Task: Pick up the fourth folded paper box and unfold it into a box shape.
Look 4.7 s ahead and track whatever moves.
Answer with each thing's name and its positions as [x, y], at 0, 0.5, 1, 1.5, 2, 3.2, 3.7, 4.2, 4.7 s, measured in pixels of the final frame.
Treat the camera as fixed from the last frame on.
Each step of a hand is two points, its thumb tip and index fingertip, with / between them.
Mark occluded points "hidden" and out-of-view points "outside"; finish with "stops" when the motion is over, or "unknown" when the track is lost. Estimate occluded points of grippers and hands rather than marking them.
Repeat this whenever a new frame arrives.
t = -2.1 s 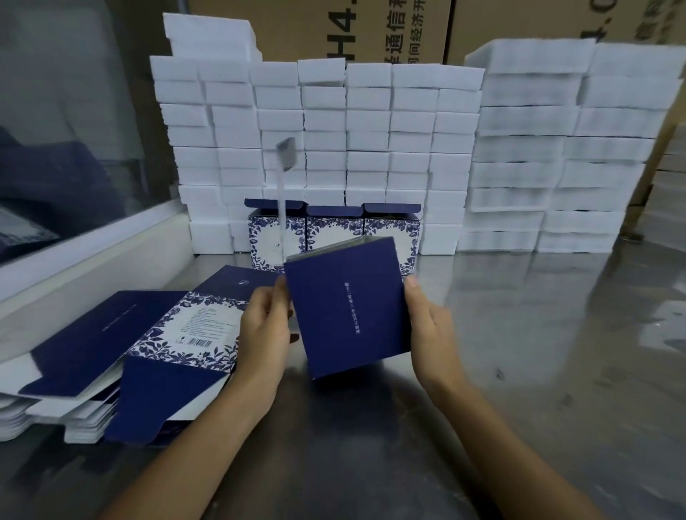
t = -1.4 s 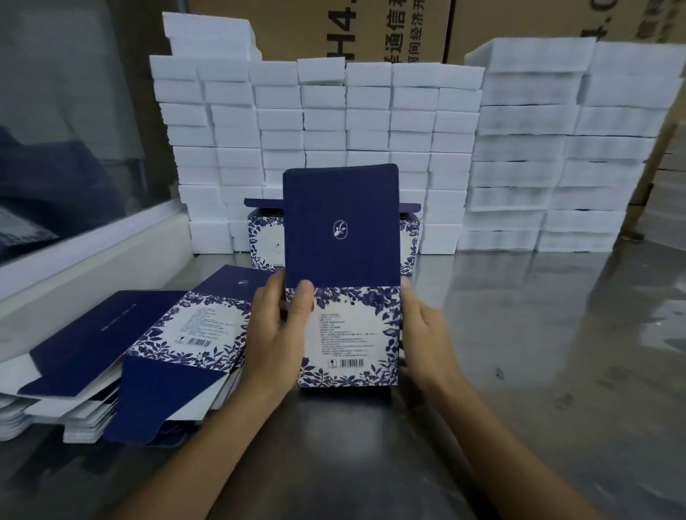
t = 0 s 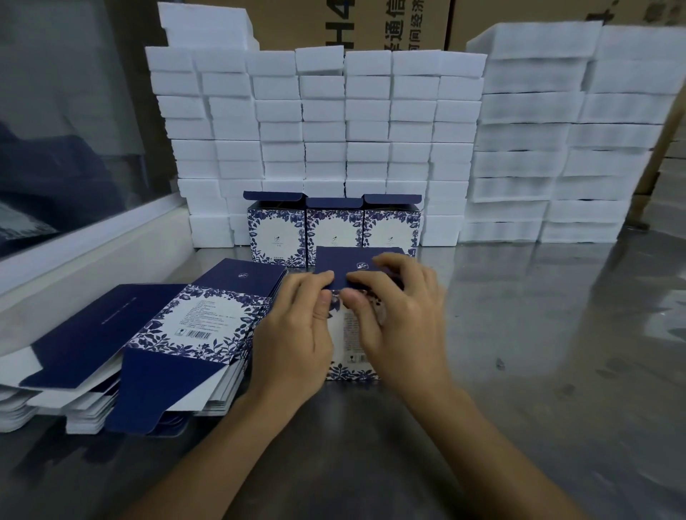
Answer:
navy floral paper box: [349, 313] [355, 312] [354, 313] [344, 308] [354, 313] [348, 310] [370, 299] [457, 276] [460, 250]
left hand: [325, 287]/[329, 271] [316, 284]/[321, 269] [288, 281]/[309, 268] [322, 283]/[321, 264] [336, 291]/[327, 252] [314, 284]/[327, 271] [346, 302]/[341, 254] [345, 343]/[341, 338] [347, 339]/[341, 333]
right hand: [351, 286]/[353, 277] [391, 282]/[389, 273] [399, 279]/[423, 253] [386, 281]/[380, 257] [357, 300]/[375, 272] [388, 284]/[385, 273] [353, 295]/[358, 270] [427, 269]/[442, 250] [441, 247]/[456, 230]

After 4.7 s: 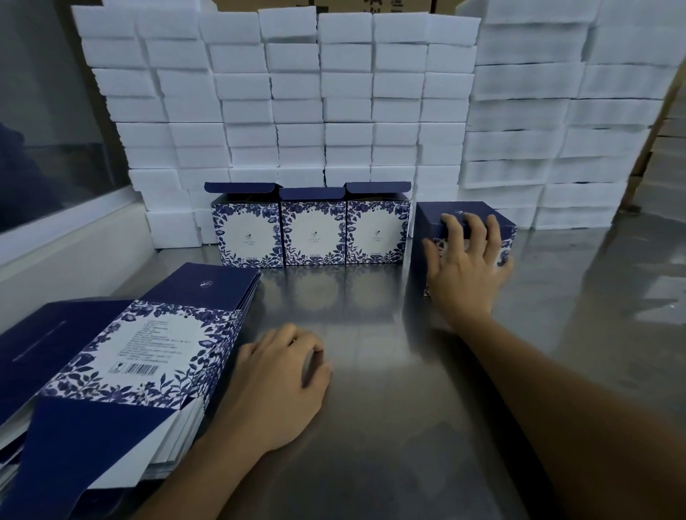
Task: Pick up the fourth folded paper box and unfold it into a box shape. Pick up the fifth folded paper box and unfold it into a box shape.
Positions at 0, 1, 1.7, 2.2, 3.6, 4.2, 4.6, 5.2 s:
navy floral paper box: [463, 249] [457, 229] stops
navy floral paper box: [107, 354] [107, 354] [105, 346] [123, 349] [316, 283] [357, 316] [360, 301] [347, 294]
left hand: [330, 357]/[324, 349] [332, 355]/[327, 347] [236, 333]/[191, 307] [227, 332]/[188, 335] [287, 324]/[272, 289] [263, 333]/[267, 309] [272, 302]/[299, 310] [324, 307]/[340, 285]
right hand: [434, 241]/[451, 221] [398, 285]/[406, 282] [395, 328]/[396, 325] [408, 319]/[407, 326] [418, 285]/[395, 300] [436, 306]/[429, 280] [462, 266]/[436, 256] [382, 279]/[361, 248]

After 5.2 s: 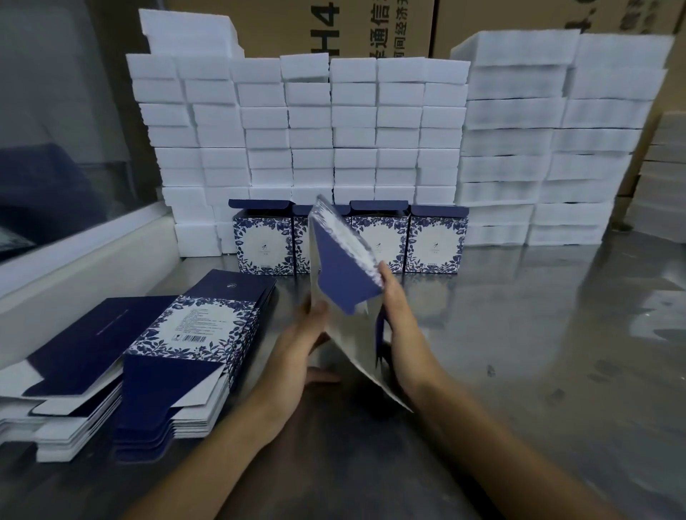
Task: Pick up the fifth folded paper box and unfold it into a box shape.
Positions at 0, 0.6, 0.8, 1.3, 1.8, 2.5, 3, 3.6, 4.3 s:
navy floral paper box: [350, 295] [321, 300] [332, 305] [349, 297] [333, 291] [347, 296] [326, 292] [324, 288] [328, 293]
left hand: [331, 300]/[344, 284] [301, 325]/[305, 326] [298, 309]/[302, 325] [280, 293]/[295, 314] [263, 291]/[282, 302] [320, 313]/[307, 330] [301, 312]/[298, 331] [317, 328]/[325, 338] [302, 332]/[296, 346]
right hand: [377, 277]/[361, 255] [336, 343]/[364, 272] [365, 305]/[363, 279] [431, 271]/[439, 275] [409, 308]/[393, 277] [387, 299]/[386, 301] [368, 296]/[391, 313] [332, 328]/[344, 374] [374, 298]/[378, 342]

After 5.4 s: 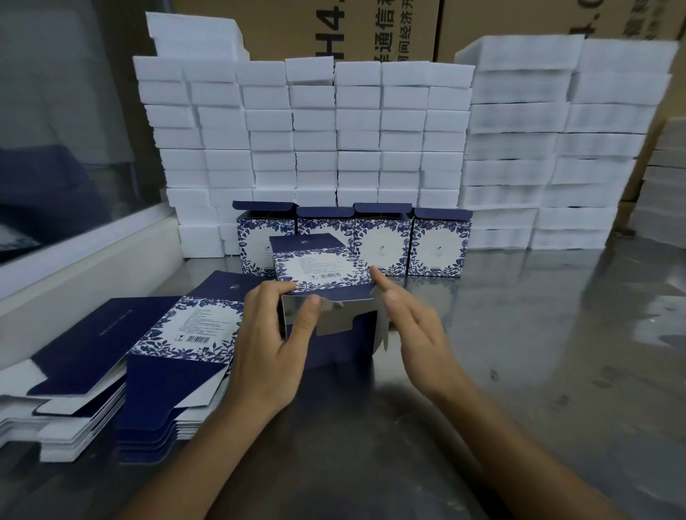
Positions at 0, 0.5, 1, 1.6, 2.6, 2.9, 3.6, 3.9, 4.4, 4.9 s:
navy floral paper box: [326, 300] [324, 304] [331, 308] [328, 310] [338, 309] [348, 316] [346, 313] [347, 311] [349, 308] [342, 308]
left hand: [312, 300]/[302, 287] [314, 303]/[306, 289] [314, 296]/[303, 302] [313, 294]/[302, 304] [292, 293]/[319, 285] [318, 310]/[303, 314] [319, 327]/[299, 358] [323, 340]/[296, 363] [311, 337]/[301, 354] [308, 308]/[311, 288]
right hand: [389, 288]/[372, 265] [411, 276]/[379, 263] [367, 305]/[375, 299] [365, 314]/[374, 324] [381, 288]/[372, 281] [393, 276]/[395, 307] [385, 274]/[393, 306] [386, 272]/[394, 307] [395, 275]/[392, 303] [376, 297]/[373, 297]

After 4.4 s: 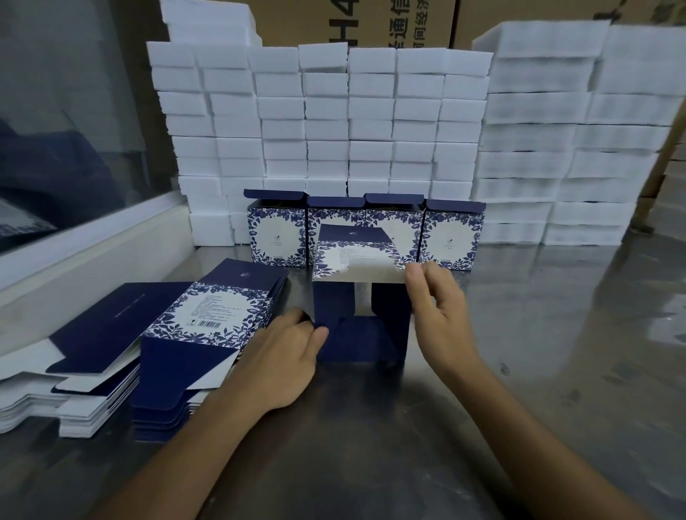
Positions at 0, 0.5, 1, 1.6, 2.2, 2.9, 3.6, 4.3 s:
navy floral paper box: [360, 297] [353, 296] [359, 292] [355, 296] [351, 295] [342, 279] [336, 282] [349, 289]
left hand: [322, 324]/[311, 341] [320, 295]/[323, 275] [327, 292]/[331, 287] [319, 293]/[320, 279] [340, 321]/[295, 264] [341, 323]/[297, 266] [349, 321]/[307, 283] [371, 347]/[289, 255]
right hand: [407, 264]/[404, 292] [388, 286]/[384, 286] [346, 292]/[337, 290] [383, 286]/[386, 277] [366, 315]/[393, 265] [360, 302]/[389, 265] [388, 290]/[378, 282] [406, 281]/[395, 285]

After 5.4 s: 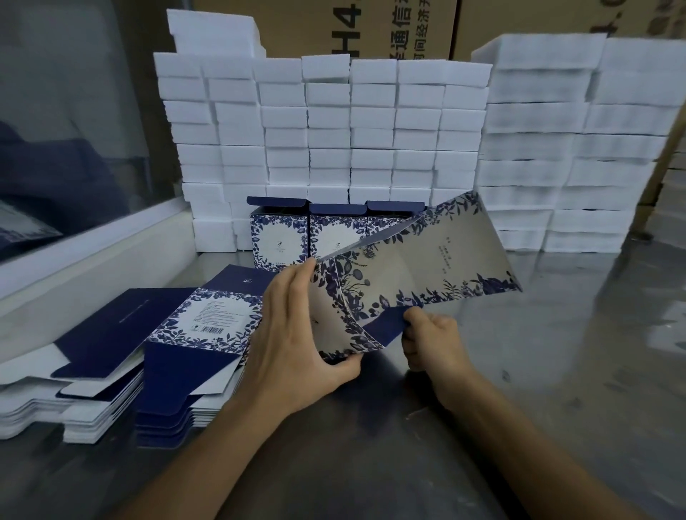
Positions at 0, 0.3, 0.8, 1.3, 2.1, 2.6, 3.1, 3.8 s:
navy floral paper box: [359, 300] [361, 304] [354, 297] [347, 300] [342, 303] [347, 293] [337, 292] [357, 297]
left hand: [364, 357]/[312, 258] [367, 359]/[314, 258] [336, 299]/[315, 279] [300, 277]/[324, 282] [297, 270]/[277, 232] [324, 286]/[303, 332] [296, 284]/[283, 332] [289, 280]/[282, 296]
right hand: [403, 315]/[423, 340] [424, 308]/[437, 330] [395, 289]/[389, 297] [392, 286]/[384, 270] [396, 287]/[379, 276] [403, 274]/[395, 265] [403, 274]/[391, 262] [425, 261]/[393, 279]

